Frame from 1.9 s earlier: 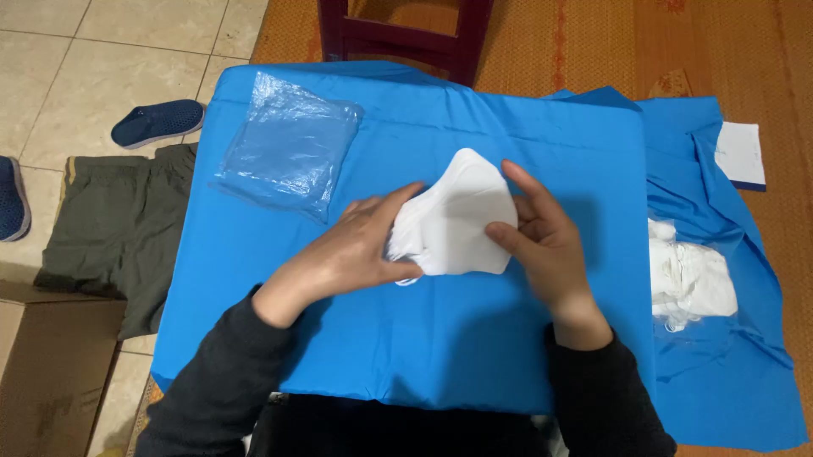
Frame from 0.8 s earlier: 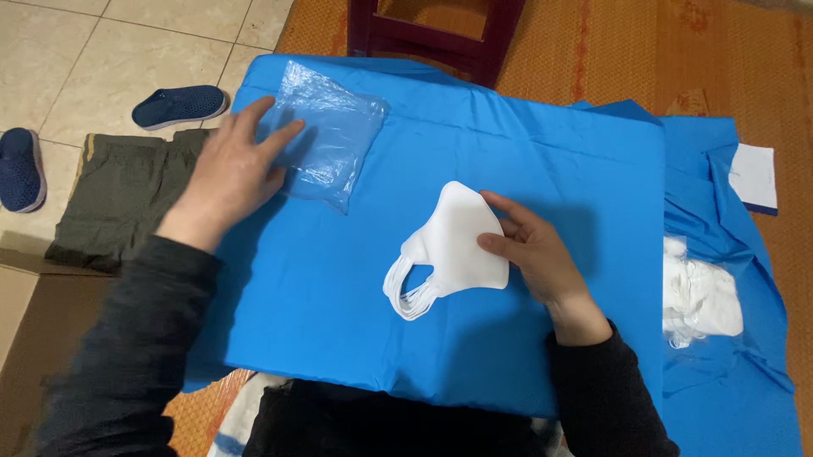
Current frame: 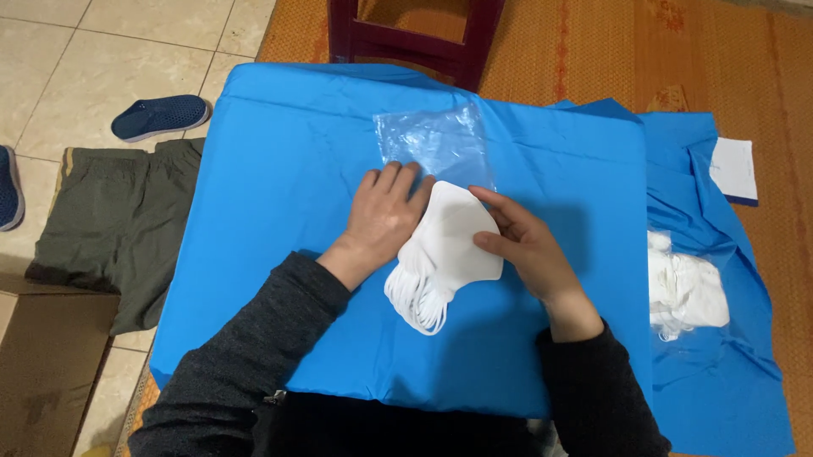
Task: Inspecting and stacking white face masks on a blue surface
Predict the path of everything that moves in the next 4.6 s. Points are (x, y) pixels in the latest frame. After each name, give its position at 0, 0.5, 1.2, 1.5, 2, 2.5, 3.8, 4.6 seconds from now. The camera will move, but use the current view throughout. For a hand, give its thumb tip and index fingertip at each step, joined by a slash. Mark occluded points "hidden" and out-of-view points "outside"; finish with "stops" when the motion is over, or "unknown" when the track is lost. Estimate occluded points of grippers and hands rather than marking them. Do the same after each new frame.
stack of white face masks: (448, 246) (444, 241) (442, 238) (445, 236) (445, 233) (438, 225) (439, 200) (437, 175)
left hand: (426, 189)/(432, 181) (422, 181)/(429, 169) (424, 193)/(434, 178) (421, 206)/(400, 152) (444, 216)/(433, 190) (427, 204)/(419, 189) (406, 201)/(415, 180) (410, 200)/(401, 162)
right hand: (473, 237)/(472, 189) (465, 234)/(474, 180) (465, 224)/(462, 201) (468, 228)/(473, 194) (469, 225)/(470, 201) (463, 261)/(450, 196) (485, 205)/(443, 180) (466, 184)/(415, 157)

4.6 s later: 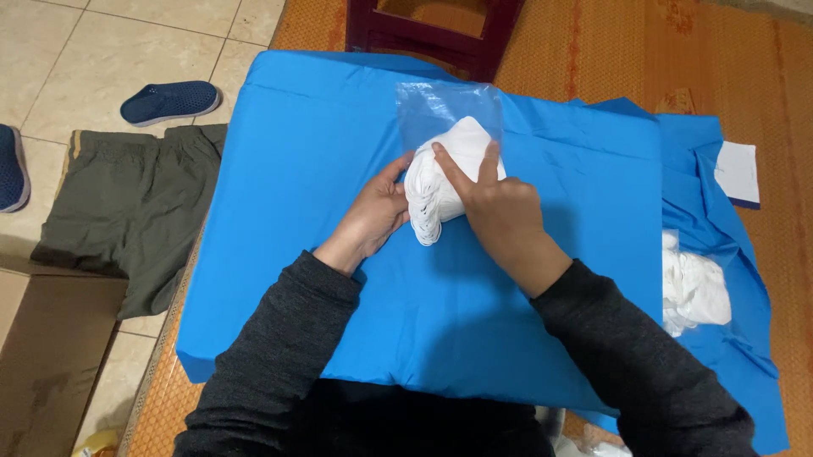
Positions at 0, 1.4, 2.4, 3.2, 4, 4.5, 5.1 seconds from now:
stack of white face masks: (453, 169) (432, 117) (481, 126) stops
left hand: (426, 193)/(417, 155) (410, 200)/(407, 128) (441, 200)/(407, 142) (408, 181)/(408, 139) (422, 176)/(429, 171) (436, 223)/(421, 174) (426, 163)/(406, 128)
right hand: (482, 178)/(434, 150) (451, 158)/(412, 111) (452, 208)/(455, 161) (423, 228)/(423, 200) (496, 232)/(476, 205) (502, 182)/(498, 187) (498, 175)/(498, 176)

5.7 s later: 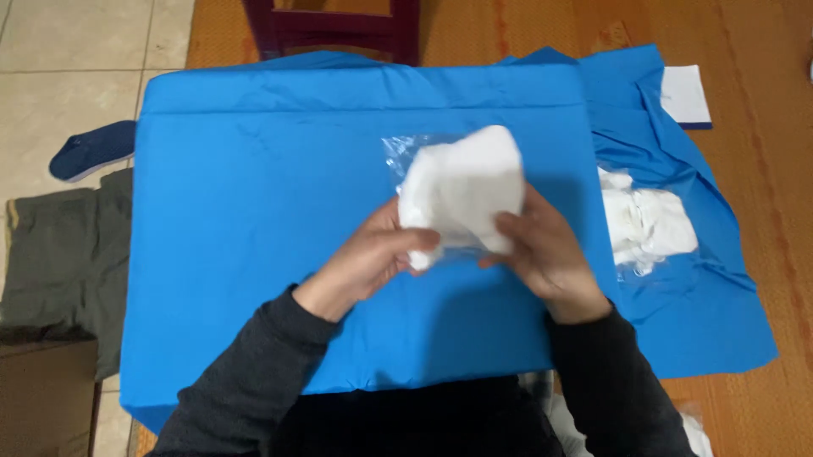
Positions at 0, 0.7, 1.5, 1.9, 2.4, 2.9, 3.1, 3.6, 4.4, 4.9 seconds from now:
stack of white face masks: hidden hidden hidden hidden hidden hidden hidden (738, 293) (367, 205) (380, 195)
clear plastic bag: hidden hidden hidden hidden hidden hidden (690, 438) (722, 260) (396, 145) (372, 61)
left hand: (442, 236)/(447, 201) (378, 232)/(388, 207) (375, 234)/(390, 215) (377, 236)/(392, 217) (382, 237)/(397, 219) (378, 238)/(395, 220) (375, 240)/(393, 220) (389, 233)/(413, 213) (362, 170)/(366, 155) (334, 95)/(340, 80)
right hand: (499, 218)/(496, 178) (644, 254)/(657, 227) (642, 430)/(646, 427) (607, 436)/(633, 408) (630, 433)/(654, 418) unknown

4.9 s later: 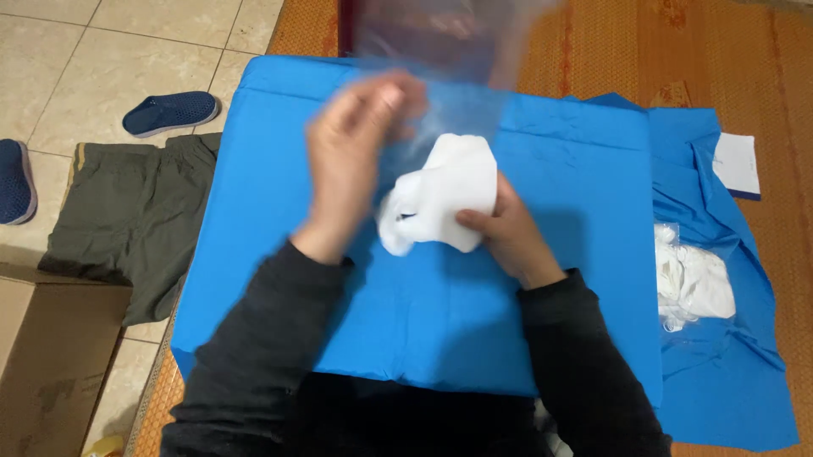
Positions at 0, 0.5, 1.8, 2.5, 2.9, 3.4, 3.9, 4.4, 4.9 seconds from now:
stack of white face masks: (445, 193) (594, 187) (598, 175) stops
clear plastic bag: (438, 63) (308, 124) stops
white face mask: hidden hidden hidden (595, 165) (476, 182) (470, 185) stops
left hand: (396, 92)/(402, 78) (287, 104)/(274, 94) (425, 192)/(436, 182) (431, 193)/(437, 174) (436, 202)/(428, 149) (407, 183)/(421, 177) (410, 190)/(418, 175) (418, 188)/(417, 167) (416, 187)/(417, 168)
right hand: (458, 215)/(469, 165) (611, 186)/(634, 156) (611, 193)/(645, 157) (629, 177)/(628, 168) (508, 194)/(510, 165) (502, 202)/(493, 184) (525, 198)/(520, 178) (610, 198)/(648, 174) (611, 200)/(649, 172)

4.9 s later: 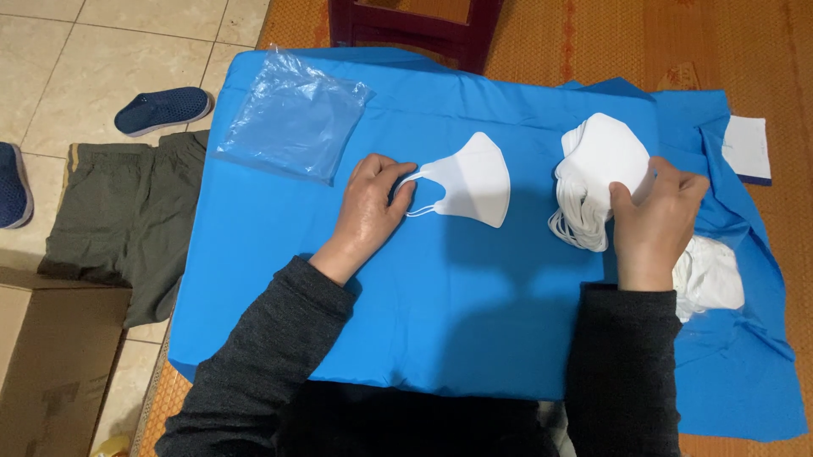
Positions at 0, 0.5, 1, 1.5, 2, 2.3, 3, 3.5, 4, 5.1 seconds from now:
white face mask: hidden (601, 155) (479, 166) (468, 179) (467, 181) (467, 181) (467, 181) (467, 181) hidden hidden
white face mask: hidden hidden hidden hidden hidden hidden hidden (527, 165) (471, 171) (468, 181)
left hand: (412, 183)/(413, 163) (425, 187)/(424, 156) (416, 182)/(411, 138) (405, 183)/(417, 165) (418, 184)/(410, 159) (415, 182)/(408, 154) (415, 182)/(407, 154) (442, 211)/(428, 138) (412, 179)/(416, 149) (415, 183)/(409, 156)
right hand: (617, 190)/(657, 161) (644, 173)/(658, 178) (513, 196)/(527, 153) (502, 197)/(496, 169) (605, 173)/(622, 155) (611, 189)/(654, 160) (633, 184)/(651, 161) (570, 182)/(581, 175) (509, 188)/(512, 160) (617, 189)/(661, 158)

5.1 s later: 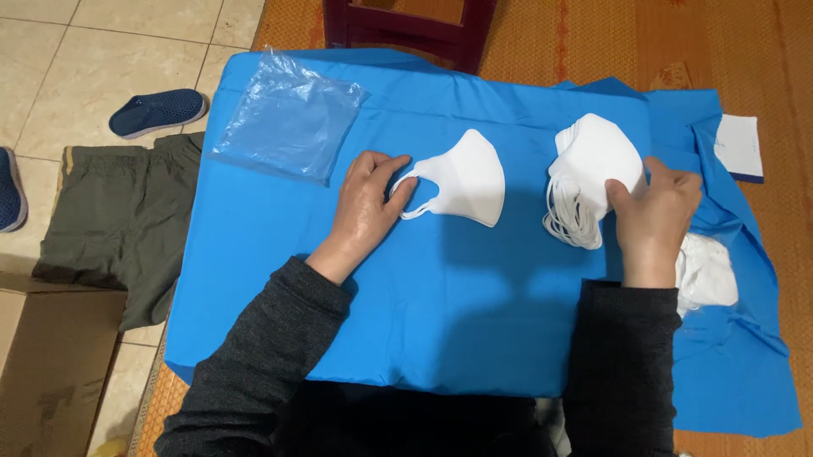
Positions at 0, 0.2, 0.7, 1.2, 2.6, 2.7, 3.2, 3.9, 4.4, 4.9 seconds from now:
white face mask: hidden hidden hidden hidden (481, 161) (475, 166) (465, 179) stops
left hand: (412, 181)/(406, 155) (412, 182)/(407, 156) (411, 182)/(407, 156) (412, 182)/(407, 156) (428, 190)/(417, 134) (415, 181)/(411, 140) (405, 186)/(413, 167) (414, 183)/(409, 157) stops
right hand: (612, 186)/(654, 155) (612, 187)/(649, 158) (612, 188)/(650, 145) (612, 188)/(662, 142) (521, 183)/(528, 155) (517, 182)/(522, 151) (500, 192)/(490, 171) (616, 175)/(635, 147) (616, 186)/(645, 159) (615, 187)/(644, 146)

